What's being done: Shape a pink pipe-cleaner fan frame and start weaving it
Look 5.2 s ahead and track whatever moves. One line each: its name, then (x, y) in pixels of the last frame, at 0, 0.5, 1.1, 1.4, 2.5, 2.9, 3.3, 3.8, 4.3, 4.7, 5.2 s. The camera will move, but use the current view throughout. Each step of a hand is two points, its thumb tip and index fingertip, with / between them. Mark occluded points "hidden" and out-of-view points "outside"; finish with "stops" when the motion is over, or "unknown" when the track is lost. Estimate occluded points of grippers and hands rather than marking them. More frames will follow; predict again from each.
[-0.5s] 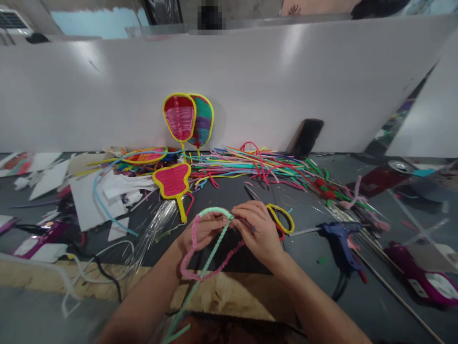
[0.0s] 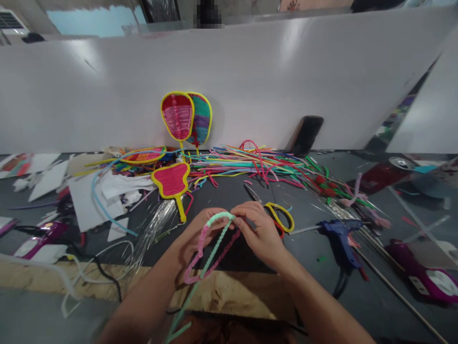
pink pipe-cleaner fan frame with mint green stem: (214, 248) (216, 248) (211, 242) (208, 237) (209, 233) (210, 237) (211, 239) (213, 239) stops
left hand: (228, 222)/(225, 217) (233, 222)/(232, 222) (225, 216)/(226, 209) (221, 211)/(221, 208) (222, 207)/(219, 206) (223, 211)/(222, 209) (226, 215)/(226, 212) (226, 212)/(227, 214) (228, 214)/(230, 216) (230, 215)/(231, 218) (228, 211)/(229, 215)
right hand: (237, 218)/(230, 217) (239, 219)/(233, 223) (255, 192)/(249, 184) (250, 178)/(250, 179) (255, 177)/(250, 174) (235, 206)/(233, 208) (229, 213)/(225, 213) (233, 212)/(230, 214) (234, 211)/(233, 214) (233, 213)/(236, 215) (235, 212)/(231, 209)

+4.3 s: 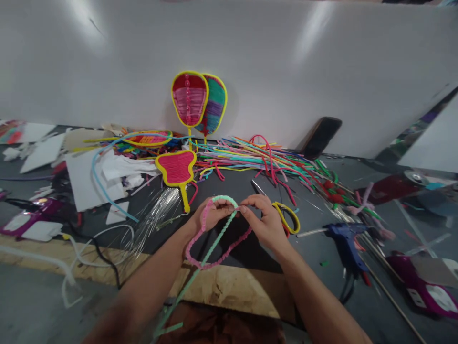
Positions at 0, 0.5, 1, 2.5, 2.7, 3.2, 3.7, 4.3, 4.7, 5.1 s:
pink pipe-cleaner fan frame with mint green stem: (220, 234) (221, 237) (221, 236) (221, 236) (220, 235) (218, 236) (222, 233) (229, 237) (236, 243) (233, 239)
left hand: (236, 209)/(238, 211) (238, 211)/(239, 213) (237, 206)/(237, 210) (239, 205)/(235, 206) (239, 206)/(236, 207) (236, 206)/(233, 206) (234, 202)/(236, 206) (240, 208)/(235, 209) (225, 191)/(224, 177) (235, 207)/(237, 197)
right hand: (244, 207)/(242, 210) (242, 208)/(244, 211) (245, 208)/(240, 204) (240, 208)/(236, 207) (239, 209)/(236, 203) (242, 207)/(236, 207) (247, 205)/(241, 204) (270, 204)/(251, 195) (260, 210)/(251, 202) (254, 205)/(246, 200)

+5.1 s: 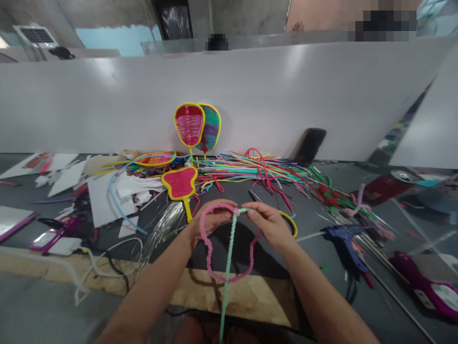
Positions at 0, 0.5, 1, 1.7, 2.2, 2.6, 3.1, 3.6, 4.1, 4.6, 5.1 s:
left hand: (230, 214)/(233, 205) (233, 215)/(235, 212) (237, 214)/(240, 213) (237, 213)/(240, 214) (240, 215)/(243, 215) (239, 214)/(242, 216) (238, 215)/(241, 215) (241, 220)/(240, 218) (238, 216)/(238, 214) stops
right hand: (247, 211)/(241, 207) (245, 218)/(238, 210) (245, 218)/(239, 214) (245, 217)/(240, 215) (247, 215)/(243, 215) (246, 214)/(243, 213) (247, 215)/(242, 213) (245, 214)/(243, 215) (249, 213)/(250, 216) (245, 216)/(244, 220) (245, 215)/(241, 215)

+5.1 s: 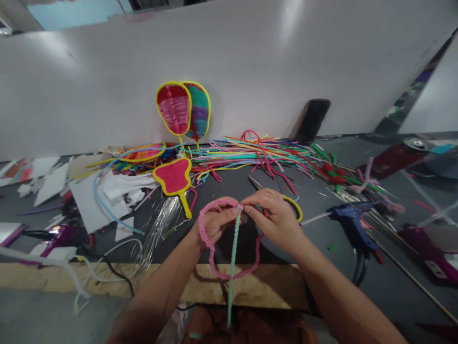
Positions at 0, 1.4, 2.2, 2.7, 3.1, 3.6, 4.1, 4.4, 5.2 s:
pink pipe-cleaner fan frame with mint green stem: (234, 243) (251, 223) (250, 242) (245, 240) (243, 239) (242, 236) (238, 235) stops
left hand: (239, 209)/(238, 205) (268, 208)/(275, 202) (267, 205)/(264, 209) (264, 206)/(260, 209) (258, 205)/(256, 210) (252, 205)/(248, 215) (257, 211)/(260, 204) (256, 211)/(259, 208) (255, 212)/(259, 203)
right hand: (246, 206)/(241, 207) (281, 191)/(276, 191) (265, 204)/(261, 205) (262, 201)/(258, 204) (263, 201)/(256, 204) (260, 200)/(254, 204) (255, 203)/(252, 200) (258, 201)/(253, 201) (259, 206)/(250, 203)

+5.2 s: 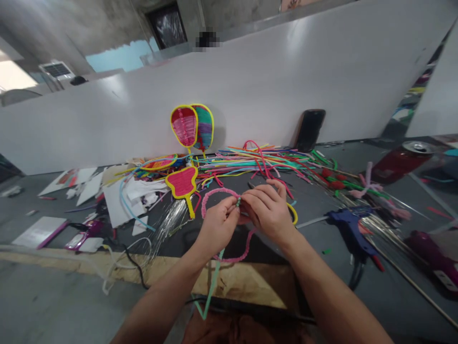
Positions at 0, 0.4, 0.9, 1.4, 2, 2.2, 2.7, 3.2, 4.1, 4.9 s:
pink pipe-cleaner fan frame with mint green stem: (228, 228) (228, 227) (231, 231) (230, 228) (237, 215) (233, 218) (221, 194) (247, 204) (233, 216) (221, 231)
left hand: (242, 209)/(248, 203) (245, 206)/(245, 204) (247, 209)/(245, 212) (243, 204)/(243, 207) (203, 194)/(206, 188) (227, 213)/(236, 218) (224, 192)/(222, 197) (219, 193)/(220, 190) (232, 219)/(237, 197) (226, 199)/(226, 200)
right hand: (247, 204)/(239, 201) (244, 201)/(242, 200) (246, 205)/(246, 209) (248, 204)/(245, 207) (263, 187)/(257, 195) (255, 192)/(250, 197) (252, 200)/(251, 200) (248, 194)/(249, 198) (260, 183)/(256, 179) (239, 205)/(235, 202)

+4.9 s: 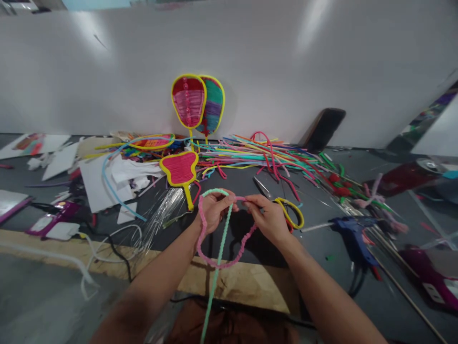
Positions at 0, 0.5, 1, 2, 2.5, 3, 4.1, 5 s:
pink pipe-cleaner fan frame with mint green stem: (225, 230) (226, 230) (224, 228) (236, 228) (247, 217) (232, 191) (237, 196) (231, 199)
left hand: (235, 196)/(233, 196) (235, 194)/(232, 196) (232, 192)/(229, 193) (220, 193)/(225, 199) (232, 210)/(235, 208) (214, 190)/(213, 192) (220, 194)/(220, 198) (233, 208)/(235, 211)
right hand: (247, 203)/(243, 198) (250, 202)/(244, 201) (247, 203)/(245, 197) (252, 199)/(248, 194) (266, 189)/(262, 187) (259, 193)/(253, 192) (255, 195)/(251, 196) (251, 199)/(246, 197)

